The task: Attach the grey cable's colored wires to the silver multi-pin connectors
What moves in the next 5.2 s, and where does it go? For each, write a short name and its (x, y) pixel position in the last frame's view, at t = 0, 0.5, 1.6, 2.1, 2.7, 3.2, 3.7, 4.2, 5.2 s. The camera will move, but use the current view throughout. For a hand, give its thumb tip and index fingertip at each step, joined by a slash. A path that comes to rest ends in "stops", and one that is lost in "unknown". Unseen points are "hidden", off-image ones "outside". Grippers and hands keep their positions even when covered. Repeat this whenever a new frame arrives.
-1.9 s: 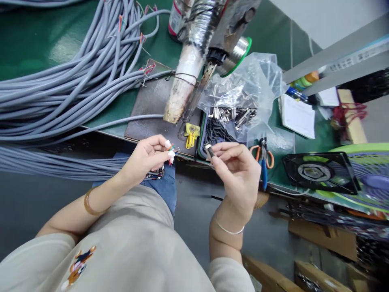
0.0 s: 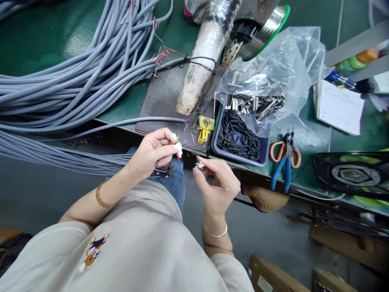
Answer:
silver multi-pin connector: (199, 165) (204, 135) (198, 133) (198, 129) (196, 131) (196, 131) (191, 136) (190, 138) (194, 126)
grey cable with colored wires: (174, 146) (177, 142) (180, 134) (181, 130) (179, 130) (177, 133) (176, 139) (178, 139) (176, 132)
left hand: (184, 148)/(174, 144) (187, 146)/(175, 142) (194, 137)/(182, 135) (195, 133)/(182, 132) (192, 134)/(179, 133) (188, 135)/(181, 134) (191, 142)/(181, 138) (192, 144)/(178, 140) (191, 131)/(184, 131)
right hand: (195, 167)/(198, 158) (201, 144)/(206, 136) (195, 142)/(197, 146) (195, 137)/(197, 140) (194, 138)/(196, 142) (193, 138)/(195, 141) (214, 141)/(216, 140) (193, 148)/(195, 149) (193, 138)/(196, 140)

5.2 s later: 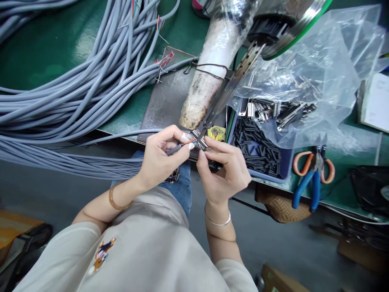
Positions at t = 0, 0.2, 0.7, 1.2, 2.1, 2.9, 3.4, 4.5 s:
silver multi-pin connector: (199, 140) (197, 143) (198, 142) (197, 145) (187, 160) (194, 145) (197, 141) (197, 154)
grey cable with colored wires: (179, 147) (179, 147) (178, 148) (178, 148) (169, 163) (177, 151) (179, 147) (180, 157)
left hand: (195, 147)/(187, 146) (194, 149)/(184, 148) (194, 148)/(187, 149) (193, 149)/(183, 149) (167, 167)/(166, 162) (194, 152)/(181, 150) (194, 147)/(185, 146) (205, 165)/(185, 158)
right hand: (198, 152)/(201, 156) (195, 155)/(198, 160) (196, 152)/(200, 157) (196, 154)/(198, 163) (230, 191)/(244, 190) (197, 159)/(198, 163) (199, 154)/(202, 159) (207, 161)/(210, 166)

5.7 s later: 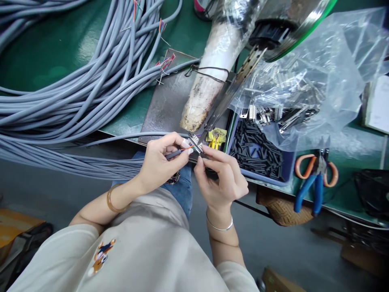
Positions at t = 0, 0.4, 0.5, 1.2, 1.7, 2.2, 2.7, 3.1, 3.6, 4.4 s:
silver multi-pin connector: (196, 144) (200, 154) (198, 155) (194, 154) (194, 148) (195, 140) (196, 142) (195, 141) (197, 139) (201, 170)
grey cable with colored wires: (178, 152) (177, 162) (177, 163) (176, 160) (176, 156) (178, 150) (177, 151) (185, 146) (188, 141) (181, 172)
left hand: (191, 151)/(187, 152) (184, 167)/(189, 163) (185, 170)/(188, 166) (192, 167)/(184, 162) (194, 159)/(185, 155) (192, 147)/(188, 150) (191, 151)/(188, 152) (187, 151)/(191, 155) (188, 148)/(192, 150) (192, 177)/(192, 165)
right hand: (197, 157)/(199, 164) (204, 163)/(206, 170) (199, 167)/(200, 173) (242, 173)/(244, 178) (200, 161)/(200, 165) (199, 154)/(199, 159) (197, 157)/(199, 163) (199, 154)/(200, 158) (198, 151)/(198, 152) (203, 168)/(206, 170)

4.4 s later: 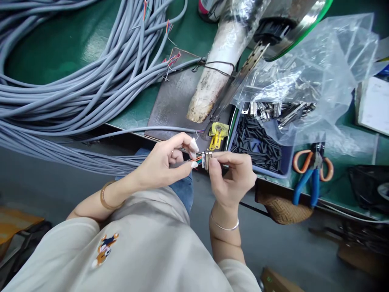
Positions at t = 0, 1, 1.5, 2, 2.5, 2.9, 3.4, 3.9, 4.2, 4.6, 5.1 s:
silver multi-pin connector: (206, 161) (197, 154) (204, 164) (198, 145) (200, 138) (201, 134) (202, 134) (202, 133) (202, 132) (201, 134) (203, 142)
grey cable with colored wires: (187, 162) (178, 163) (182, 165) (182, 150) (183, 147) (184, 143) (185, 142) (187, 144) (189, 141) (187, 143) (183, 152)
thin silver solder wire: hidden hidden hidden (226, 134) (230, 123) hidden hidden hidden hidden hidden hidden
left hand: (199, 166)/(198, 155) (192, 166)/(192, 165) (196, 167)/(195, 170) (202, 155)/(188, 151) (196, 147)/(189, 147) (193, 142)/(189, 144) (195, 142)/(190, 144) (194, 142)/(195, 148) (194, 139)/(196, 146) (195, 142)/(195, 149) (192, 157)/(193, 148)
right hand: (208, 159)/(211, 161) (194, 165)/(194, 167) (204, 164)/(199, 156) (226, 164)/(235, 158) (201, 151)/(204, 157) (203, 145)/(204, 149) (203, 146)/(206, 151) (203, 145)/(205, 149) (203, 141)/(205, 145) (202, 146)/(204, 151) (207, 154)/(207, 160)

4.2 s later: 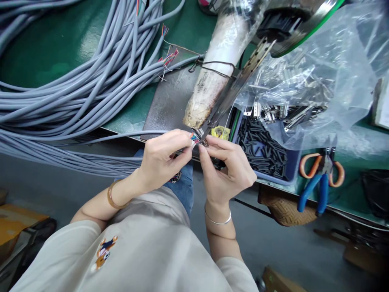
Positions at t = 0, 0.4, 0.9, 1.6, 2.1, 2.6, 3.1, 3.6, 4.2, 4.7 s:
silver multi-pin connector: (199, 137) (198, 140) (200, 148) (192, 164) (201, 175) (202, 169) (199, 159) (199, 158) (199, 167) (193, 151)
grey cable with colored wires: (185, 147) (184, 149) (179, 158) (172, 174) (179, 179) (179, 165) (180, 163) (181, 167) (189, 175) (176, 162)
thin silver solder wire: hidden hidden hidden (231, 155) (268, 141) hidden hidden hidden hidden (241, 146)
left hand: (190, 144)/(193, 153) (191, 148)/(191, 155) (188, 163)/(190, 153) (188, 168)/(175, 169) (189, 183)/(190, 183) (190, 170)/(183, 174) (195, 166)/(187, 167) (187, 170)/(188, 173) (191, 180)/(197, 183) (190, 166)/(182, 165)
right hand: (200, 146)/(202, 152) (199, 151)/(201, 157) (205, 160)/(205, 167) (193, 182)/(193, 178) (260, 157)/(261, 164) (277, 146)/(279, 150) (208, 170)/(204, 169) (188, 170)/(191, 179) (202, 163)/(196, 158) (273, 185)/(284, 176)

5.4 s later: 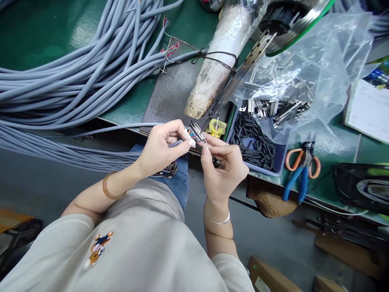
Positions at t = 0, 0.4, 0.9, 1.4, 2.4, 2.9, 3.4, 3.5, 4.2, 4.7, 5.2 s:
silver multi-pin connector: (198, 132) (198, 128) (201, 127) (201, 127) (199, 145) hidden hidden hidden hidden hidden hidden
grey cable with colored wires: (179, 142) (179, 139) (181, 137) (181, 137) (181, 153) hidden hidden hidden hidden hidden hidden
grey cable with colored wires: (158, 124) (158, 124) (158, 124) (158, 124) (158, 124) (158, 124) (177, 171) (174, 166) (184, 155) stops
thin silver solder wire: (218, 124) (217, 121) hidden hidden (215, 129) (233, 140) (260, 156) (244, 141) (230, 117) stops
left hand: (195, 145)/(184, 144) (195, 138)/(186, 139) (196, 136)/(187, 139) (195, 136)/(187, 139) (192, 156)/(191, 159) (182, 145)/(187, 144) (194, 170)/(189, 169) (195, 169)/(184, 163) (200, 162)/(187, 155) stops
right hand: (203, 149)/(205, 151) (206, 143)/(210, 148) (204, 140)/(205, 142) (202, 138)/(203, 141) (218, 149)/(219, 150) unknown

